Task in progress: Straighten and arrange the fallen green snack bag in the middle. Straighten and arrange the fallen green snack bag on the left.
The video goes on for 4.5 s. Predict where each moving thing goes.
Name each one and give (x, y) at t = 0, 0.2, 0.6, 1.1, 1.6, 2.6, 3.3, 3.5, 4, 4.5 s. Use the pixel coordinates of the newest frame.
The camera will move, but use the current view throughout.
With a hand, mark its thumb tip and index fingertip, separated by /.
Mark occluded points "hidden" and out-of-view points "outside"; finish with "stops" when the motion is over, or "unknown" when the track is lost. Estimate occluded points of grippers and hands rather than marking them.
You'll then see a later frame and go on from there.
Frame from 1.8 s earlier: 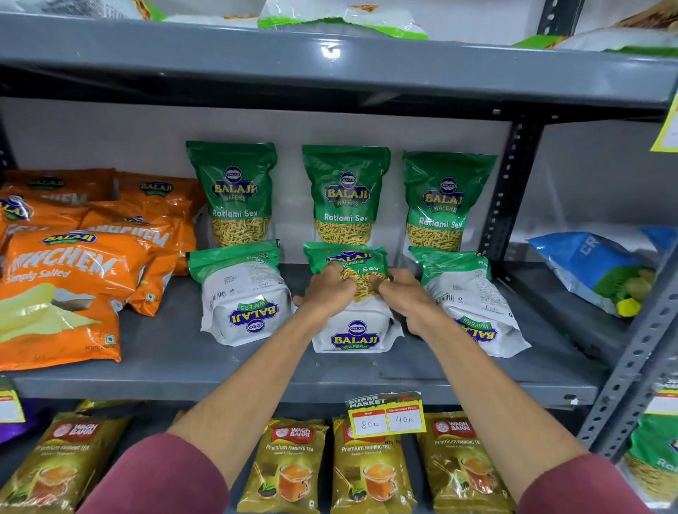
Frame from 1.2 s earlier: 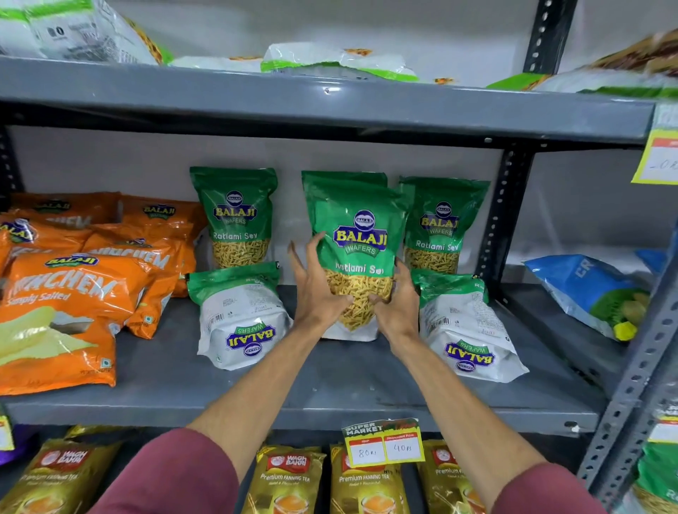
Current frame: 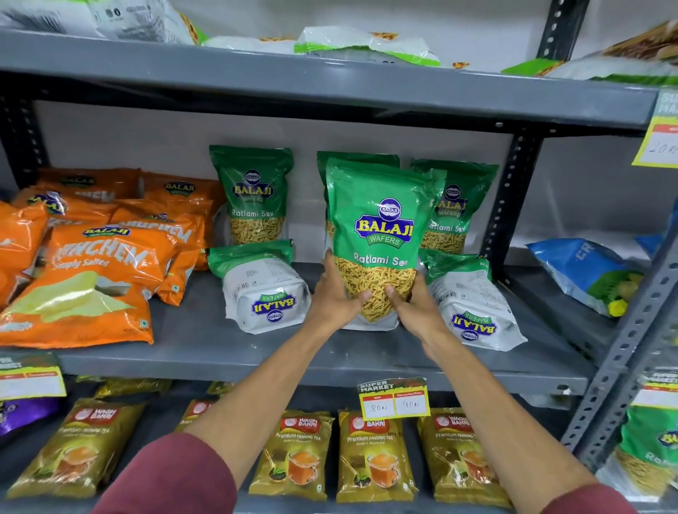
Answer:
green Balaji Ratlami Sev bag: (261, 287) (261, 287) (263, 289) (258, 283) (257, 235) (248, 230) (244, 235) (240, 237) (233, 246) (233, 246)
left hand: (374, 289)/(339, 251) (337, 263)/(303, 230) (252, 267)/(242, 275) (246, 289)/(221, 273) (244, 301)/(211, 235) (205, 246)/(219, 246) (206, 274)/(220, 261) (199, 281)/(214, 268) (188, 292)/(185, 272) (335, 267)/(323, 255)
right hand: (386, 287)/(405, 266) (386, 268)/(407, 238) (296, 258)/(295, 268) (275, 286)/(290, 284) (275, 302)/(286, 269) (264, 272)/(275, 246) (284, 305)/(279, 294) (283, 312)/(277, 298) (286, 310)/(294, 277) (391, 279)/(386, 261)

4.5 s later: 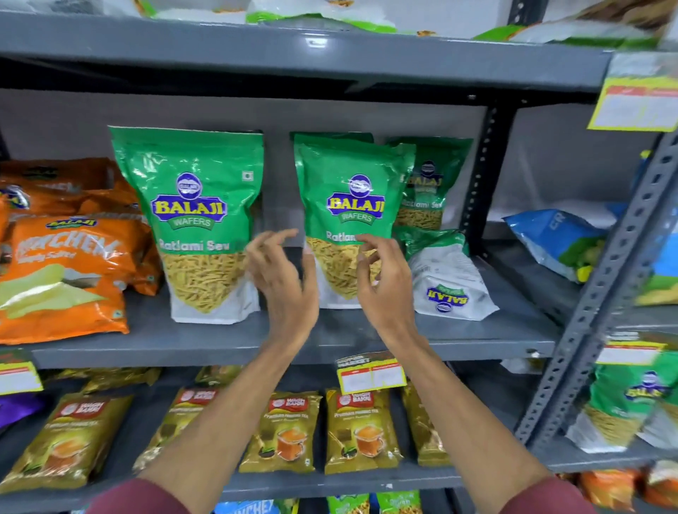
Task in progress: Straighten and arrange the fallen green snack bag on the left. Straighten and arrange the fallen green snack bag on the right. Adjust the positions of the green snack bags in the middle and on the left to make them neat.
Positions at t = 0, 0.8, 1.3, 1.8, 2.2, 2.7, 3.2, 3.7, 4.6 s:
green Balaji Ratlami Sev bag: (445, 276) (450, 272) (453, 224) (468, 227) (459, 225) (460, 223) (475, 231) (485, 234) (485, 234)
left hand: (306, 247)/(294, 235) (449, 274)/(426, 257) (431, 286)/(425, 239) (455, 243)/(442, 241) (418, 239)/(422, 244) (418, 252)/(419, 254) (428, 266)/(423, 267) (414, 255)/(409, 238) (333, 268)/(324, 257)
right hand: (363, 256)/(357, 238) (473, 267)/(470, 272) (460, 274)/(472, 245) (455, 272)/(480, 251) (466, 272)/(470, 245) (476, 265)/(474, 258) (492, 281)/(489, 272) (474, 266)/(492, 239) (378, 273)/(380, 264)

